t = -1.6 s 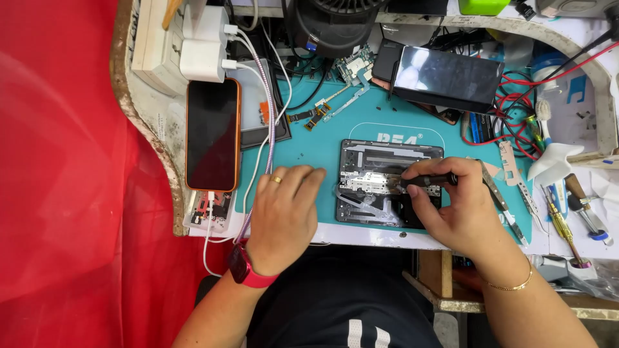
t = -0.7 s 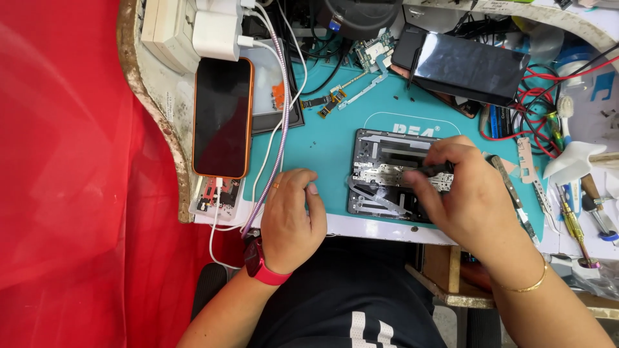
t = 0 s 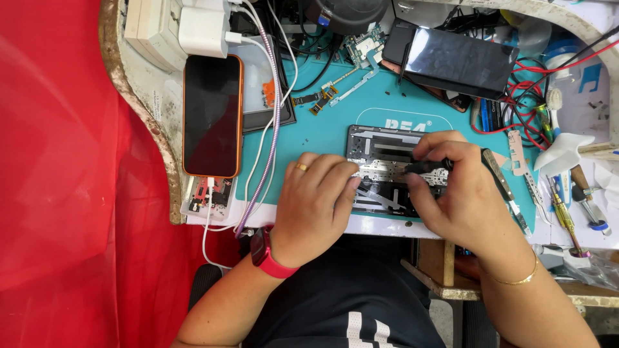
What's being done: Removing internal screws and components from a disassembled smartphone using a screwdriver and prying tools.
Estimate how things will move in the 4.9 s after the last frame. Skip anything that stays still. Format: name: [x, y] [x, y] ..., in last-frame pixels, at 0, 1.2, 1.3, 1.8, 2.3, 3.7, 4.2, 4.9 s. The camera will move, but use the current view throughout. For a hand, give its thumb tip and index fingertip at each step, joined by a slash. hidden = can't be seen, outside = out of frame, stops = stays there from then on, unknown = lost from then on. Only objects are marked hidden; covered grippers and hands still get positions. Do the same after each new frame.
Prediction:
black precision screwdriver: [425, 167] [410, 173] [404, 173] [391, 180] [397, 174] [381, 173] [378, 177] [376, 173]
left hand: [356, 179]/[356, 172] [288, 154]/[300, 137] [285, 154]/[298, 135] [326, 191]/[341, 171] [326, 172]/[345, 160] [342, 194]/[336, 199] stops
right hand: [415, 175]/[438, 160] [393, 173]/[417, 164] [390, 173]/[414, 164] [365, 200]/[390, 173] [388, 180]/[407, 167] [366, 175]/[382, 168] [364, 176]/[384, 173] [386, 185]/[385, 169]

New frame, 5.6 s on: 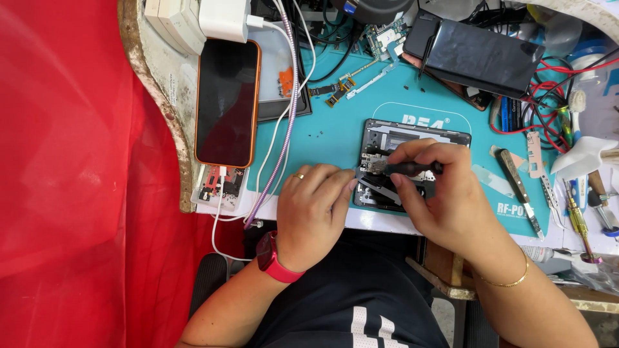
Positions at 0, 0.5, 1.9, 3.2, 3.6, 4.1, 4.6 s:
black precision screwdriver: [410, 169] [486, 149] [424, 178] [343, 169] [334, 156] [369, 125] [442, 169]
long silver metal bracket: [374, 165] [374, 165] [402, 172] [317, 173] [311, 166] [318, 165] [311, 163]
left hand: [351, 179]/[352, 175] [297, 152]/[306, 143] [381, 176]/[387, 182] [303, 175]/[300, 177] [291, 161]/[291, 171] [293, 161]/[305, 157] [409, 190]/[416, 160]
right hand: [401, 178]/[424, 166] [476, 157]/[514, 97] [427, 184]/[427, 173] [351, 175]/[340, 172] [339, 165]/[330, 163] [359, 135]/[356, 136] [441, 177]/[427, 135]

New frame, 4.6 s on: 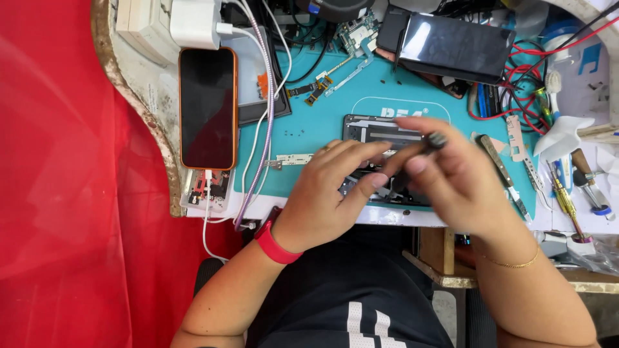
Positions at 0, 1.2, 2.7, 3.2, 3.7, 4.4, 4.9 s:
black precision screwdriver: [414, 155] [450, 125] [474, 152] [463, 151] [467, 145] [416, 142] [424, 143]
left hand: [382, 177]/[388, 148] [327, 141]/[341, 144] [392, 200]/[397, 187] [395, 200]/[398, 186] [386, 147]/[393, 154] [386, 156]/[403, 149] [346, 166]/[355, 166]
right hand: [412, 162]/[398, 123] [463, 114]/[473, 100] [483, 145]/[496, 143] [448, 157]/[477, 146] [459, 154]/[483, 138] [426, 164]/[436, 163] [473, 171]/[437, 152]

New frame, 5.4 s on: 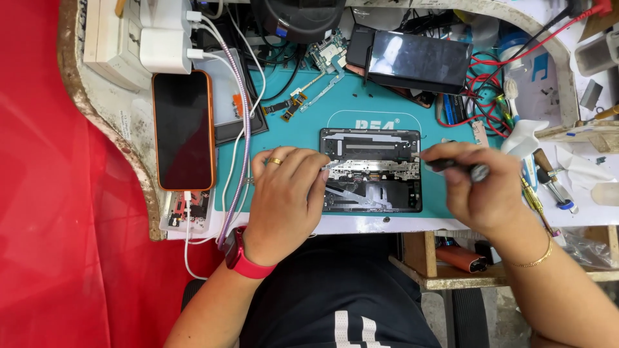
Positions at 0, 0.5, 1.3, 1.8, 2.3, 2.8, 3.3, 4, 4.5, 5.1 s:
black precision screwdriver: [453, 167] [449, 160] [440, 155] [444, 154] [433, 151] [419, 157] [412, 153] stops
left hand: [323, 171]/[327, 167] [334, 173]/[337, 159] [373, 167]/[376, 166] [374, 167]/[386, 165] [384, 174]/[375, 168] [355, 167]/[362, 167] [355, 165]/[361, 166] [357, 161]/[359, 164] stops
right hand: [454, 170]/[469, 160] [451, 161]/[462, 148] [427, 164]/[448, 147] [429, 164]/[452, 144] [414, 164]/[455, 143] [404, 161]/[430, 144] [399, 158]/[417, 147] [395, 155]/[414, 143] [399, 157]/[417, 145] [414, 168]/[419, 150]

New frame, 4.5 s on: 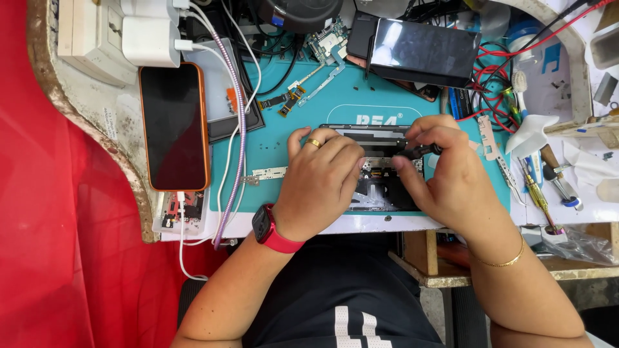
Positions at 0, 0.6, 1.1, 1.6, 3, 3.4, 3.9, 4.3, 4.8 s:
black precision screwdriver: [417, 152] [416, 153] [424, 150] [401, 152] [396, 149] [406, 149] [398, 155] [389, 167] [390, 159]
left hand: [361, 158]/[363, 160] [361, 159]/[360, 162] [366, 162]/[365, 167] [346, 154]/[348, 153] [351, 157]/[356, 155] [356, 160]/[362, 159] [356, 159]/[352, 165] [342, 148]/[342, 151] [332, 141]/[334, 144]
right hand: [402, 155]/[421, 144] [417, 168]/[423, 150] [408, 161]/[447, 144] [388, 156]/[411, 137] [378, 155]/[401, 140] [392, 159]/[422, 139] [387, 165]/[407, 148] [371, 166]/[391, 172] [370, 165]/[397, 154]

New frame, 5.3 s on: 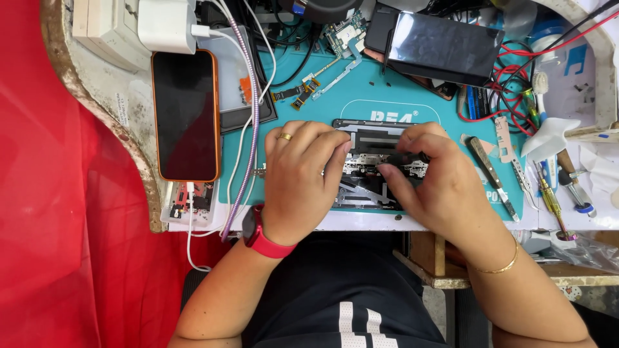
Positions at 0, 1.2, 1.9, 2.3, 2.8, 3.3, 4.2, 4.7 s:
black precision screwdriver: [404, 159] [417, 150] [419, 150] [411, 156] [412, 156] [424, 148] [393, 145] [405, 147]
left hand: [348, 143]/[346, 143] [356, 156]/[355, 161] [359, 159]/[357, 162] [359, 158]/[357, 161] [359, 158]/[358, 163] [354, 157]/[349, 163] [352, 160]/[347, 164] [343, 147]/[341, 152]
right hand: [384, 169]/[413, 149] [405, 159]/[429, 141] [405, 159]/[431, 141] [397, 162]/[422, 149] [403, 166]/[426, 147] [407, 157]/[448, 141] [380, 156]/[409, 135] [391, 157]/[418, 140]

